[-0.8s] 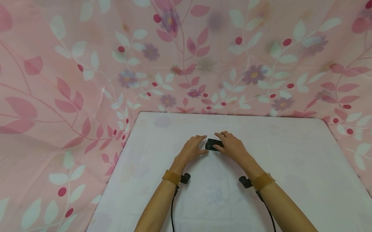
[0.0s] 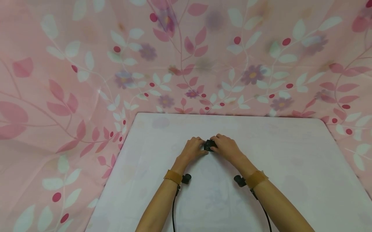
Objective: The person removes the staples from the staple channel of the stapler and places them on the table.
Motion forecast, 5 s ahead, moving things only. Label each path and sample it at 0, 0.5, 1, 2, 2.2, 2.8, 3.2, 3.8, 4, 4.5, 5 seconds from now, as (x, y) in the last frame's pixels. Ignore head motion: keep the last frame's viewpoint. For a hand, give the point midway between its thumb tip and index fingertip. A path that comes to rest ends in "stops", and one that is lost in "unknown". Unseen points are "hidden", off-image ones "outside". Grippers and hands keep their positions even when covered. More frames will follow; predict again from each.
black stapler: (213, 146) (213, 145) (213, 145) (218, 145) (219, 146) (221, 146) (223, 146) (228, 147) stops
right hand: (210, 145) (210, 145) (211, 145) (217, 140) (219, 140) (226, 140) (234, 140) (248, 144) (250, 146) stops

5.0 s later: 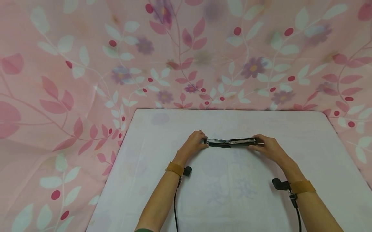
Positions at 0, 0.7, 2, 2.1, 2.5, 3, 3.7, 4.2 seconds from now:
right hand: (251, 143) (249, 141) (219, 142) (217, 144) (215, 145) (213, 143) stops

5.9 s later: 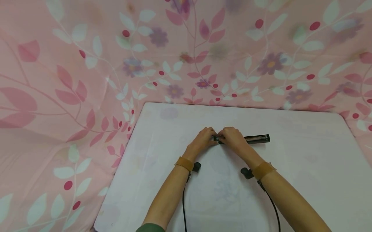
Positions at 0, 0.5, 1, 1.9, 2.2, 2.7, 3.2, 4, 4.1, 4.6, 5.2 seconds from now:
silver strip of staples: (221, 136) (222, 136) (224, 135) (233, 136) (237, 136) (241, 136) (249, 138) (262, 142) (263, 143) (268, 149) (266, 153)
right hand: (218, 138) (218, 137) (219, 136) (228, 136) (231, 136) (236, 137) (244, 139) (257, 143) (258, 144) (263, 150) (262, 154)

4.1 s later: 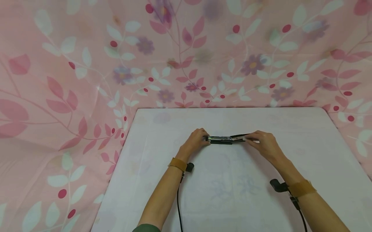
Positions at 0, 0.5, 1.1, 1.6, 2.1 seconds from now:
silver strip of staples: (251, 140) (256, 145) (255, 150) stops
right hand: (245, 141) (251, 146) (251, 150) stops

